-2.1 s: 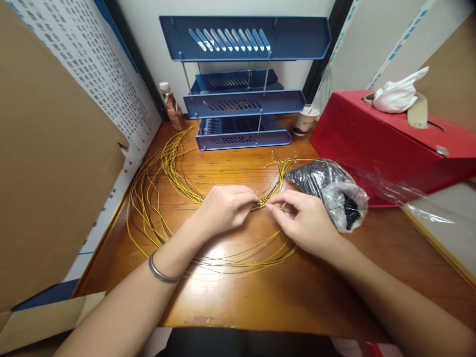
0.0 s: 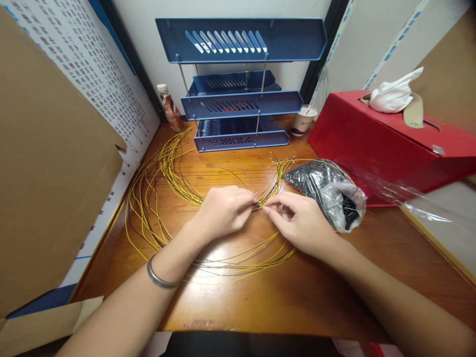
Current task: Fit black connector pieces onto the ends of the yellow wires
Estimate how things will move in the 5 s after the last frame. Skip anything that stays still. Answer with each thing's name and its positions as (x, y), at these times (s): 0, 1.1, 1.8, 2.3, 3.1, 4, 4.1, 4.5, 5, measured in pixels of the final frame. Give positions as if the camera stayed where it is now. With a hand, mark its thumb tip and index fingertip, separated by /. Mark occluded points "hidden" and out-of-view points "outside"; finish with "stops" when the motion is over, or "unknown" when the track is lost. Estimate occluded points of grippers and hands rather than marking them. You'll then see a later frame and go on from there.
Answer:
right hand: (268, 208)/(265, 211) (267, 209)/(264, 214) (267, 209)/(264, 213) (273, 202)/(268, 205) (275, 201)/(272, 205) (275, 203)/(271, 207) (274, 205)/(270, 208) (271, 205)/(268, 206) (270, 205)/(267, 208)

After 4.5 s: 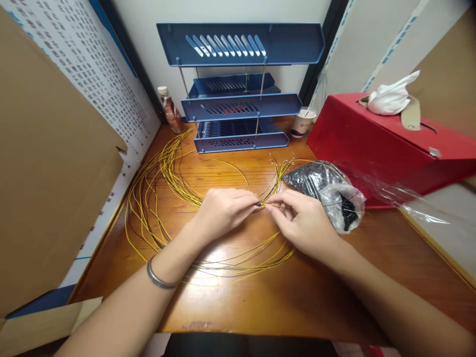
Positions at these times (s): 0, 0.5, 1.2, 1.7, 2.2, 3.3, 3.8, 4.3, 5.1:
small black connector piece: (259, 204) (260, 207) (259, 206) (257, 204) (258, 207) (248, 196) (248, 195) (252, 207) (253, 209)
single yellow wire: (266, 205) (265, 207) (263, 207) (265, 206) (262, 208) (282, 203) (298, 211) (307, 215) (289, 205)
left hand: (257, 206)/(257, 206) (258, 208)/(259, 208) (257, 208)/(257, 208) (256, 207)/(256, 207) (257, 209)/(258, 210) (250, 201)/(246, 202) (249, 201)/(245, 202) (252, 210)/(245, 211) (253, 212)/(245, 214)
right hand: (270, 206)/(266, 207) (268, 207)/(266, 210) (268, 209)/(263, 210) (271, 207)/(267, 208) (268, 209)/(263, 210) (288, 216)/(297, 220) (314, 226)/(324, 234) (331, 174)/(343, 194) unknown

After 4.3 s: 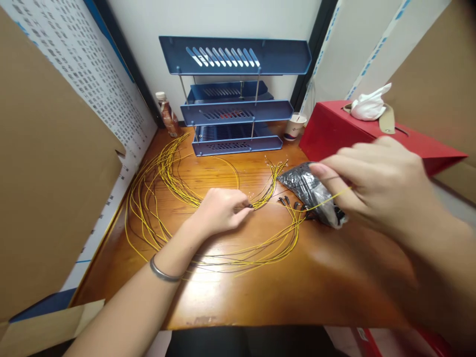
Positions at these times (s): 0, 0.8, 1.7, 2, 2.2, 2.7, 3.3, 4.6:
single yellow wire: (301, 210) (285, 203) (262, 206) (263, 208) (264, 207) (261, 210) stops
left hand: (250, 209)/(244, 211) (251, 210)/(244, 213) (248, 207)/(252, 209) (249, 207)/(253, 210) (250, 208)/(253, 210) (255, 211)/(255, 214) stops

